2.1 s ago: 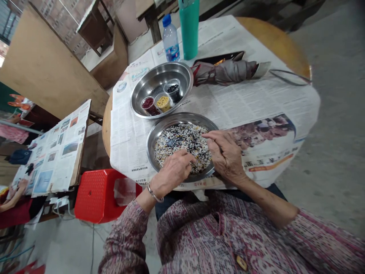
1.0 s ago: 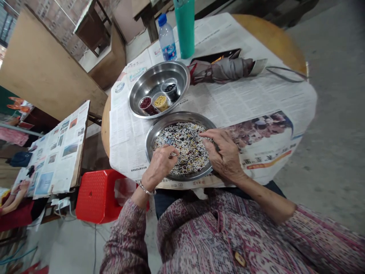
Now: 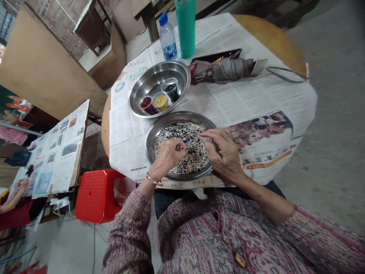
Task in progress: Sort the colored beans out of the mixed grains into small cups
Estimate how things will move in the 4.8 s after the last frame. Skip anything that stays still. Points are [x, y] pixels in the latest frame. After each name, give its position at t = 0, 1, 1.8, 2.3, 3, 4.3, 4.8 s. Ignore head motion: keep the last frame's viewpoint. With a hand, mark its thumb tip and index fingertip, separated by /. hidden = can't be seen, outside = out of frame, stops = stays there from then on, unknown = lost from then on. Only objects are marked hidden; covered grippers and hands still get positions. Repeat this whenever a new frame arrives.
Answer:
left hand: [181, 150]/[186, 150] [187, 136]/[195, 133] [184, 142]/[188, 141] [178, 159]/[172, 148] [190, 150]/[195, 145] [160, 165]/[162, 161] [159, 165]/[162, 161]
right hand: [204, 140]/[198, 137] [212, 139]/[201, 134] [208, 140]/[199, 135] [208, 140]/[199, 134] [208, 141]/[199, 134] [176, 171]/[167, 170] [179, 147]/[175, 149]

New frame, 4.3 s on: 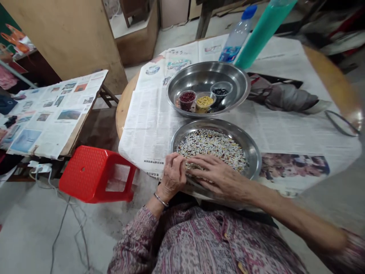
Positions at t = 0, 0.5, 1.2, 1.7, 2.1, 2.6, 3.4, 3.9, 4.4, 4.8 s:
right hand: [199, 175]/[188, 171] [208, 152]/[202, 152] [212, 156]/[209, 156] [217, 146]/[210, 147] [199, 152]/[191, 151] [221, 159]/[214, 158] [189, 143]/[186, 142] [196, 169]/[189, 169] [202, 144]/[198, 139] [202, 176]/[197, 176]

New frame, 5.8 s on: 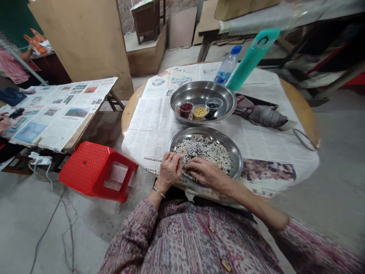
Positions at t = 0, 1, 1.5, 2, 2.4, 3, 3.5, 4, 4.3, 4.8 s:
left hand: [181, 160]/[184, 160] [180, 159]/[184, 159] [181, 160]/[184, 160] [180, 160]/[184, 160] [187, 166]/[189, 157] [193, 147]/[199, 143] [194, 161]/[197, 157] [186, 163]/[192, 164] [190, 167]/[191, 167] [185, 167]/[190, 165]
right hand: [190, 170]/[185, 171] [209, 153]/[199, 149] [195, 163]/[187, 160] [183, 148]/[180, 148] [203, 170]/[197, 167] [203, 148]/[199, 146] [203, 158]/[199, 158] [207, 166]/[201, 167] [204, 167]/[199, 162] [200, 161]/[193, 161]

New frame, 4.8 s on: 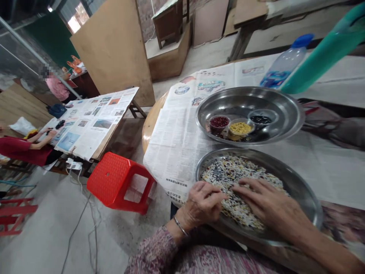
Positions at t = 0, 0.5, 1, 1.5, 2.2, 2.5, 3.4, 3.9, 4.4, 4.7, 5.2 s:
left hand: [219, 199]/[227, 197] [216, 197]/[226, 196] [219, 197]/[220, 186] [217, 194]/[220, 186] [217, 194]/[222, 196] [217, 194]/[222, 195] stops
right hand: [243, 194]/[231, 190] [230, 164]/[229, 158] [218, 182]/[211, 178] [233, 190]/[228, 190] [241, 176]/[239, 180] [234, 128]/[228, 129] [220, 119]/[216, 121] [216, 121]/[213, 122] [216, 121]/[215, 122] [221, 126]/[222, 129] [233, 188]/[230, 192]

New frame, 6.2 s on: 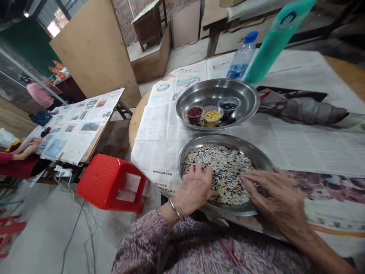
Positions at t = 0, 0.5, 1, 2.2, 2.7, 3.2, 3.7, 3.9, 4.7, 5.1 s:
left hand: [215, 190]/[210, 173] [229, 176]/[226, 154] [215, 159]/[220, 155] [222, 180]/[229, 180] [241, 184]/[250, 162] [214, 176]/[219, 176] [199, 176]/[199, 182] [199, 176]/[198, 182] [191, 175]/[196, 176] [190, 174]/[198, 176]
right hand: [245, 178]/[238, 181] [251, 176]/[248, 181] [249, 176]/[247, 180] [249, 176]/[247, 177] [257, 177]/[249, 175] [252, 177]/[246, 176] [235, 187]/[235, 188] [229, 197]/[224, 201] [223, 172]/[217, 172] [229, 175]/[225, 168]

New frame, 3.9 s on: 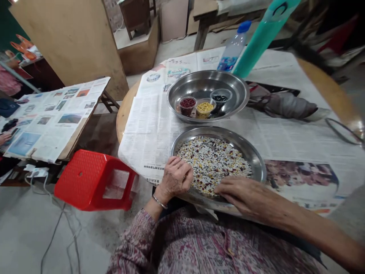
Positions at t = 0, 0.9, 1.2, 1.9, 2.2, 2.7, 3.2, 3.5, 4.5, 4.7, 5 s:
left hand: [192, 170]/[191, 176] [183, 169]/[189, 170] [183, 169]/[191, 170] [184, 168]/[191, 169] [183, 168]/[190, 169] [184, 168]/[191, 169] [186, 167]/[192, 168] [186, 167]/[192, 168] [189, 167]/[192, 164] [189, 167]/[192, 165] [187, 166]/[191, 162]
right hand: [219, 189]/[215, 193] [213, 165]/[207, 165] [218, 167]/[214, 161] [203, 155]/[203, 146] [207, 161]/[198, 163] [187, 156]/[183, 152] [215, 177]/[213, 181] [205, 159]/[201, 150] [206, 153]/[203, 148] [198, 160]/[193, 160] [190, 173]/[184, 176]

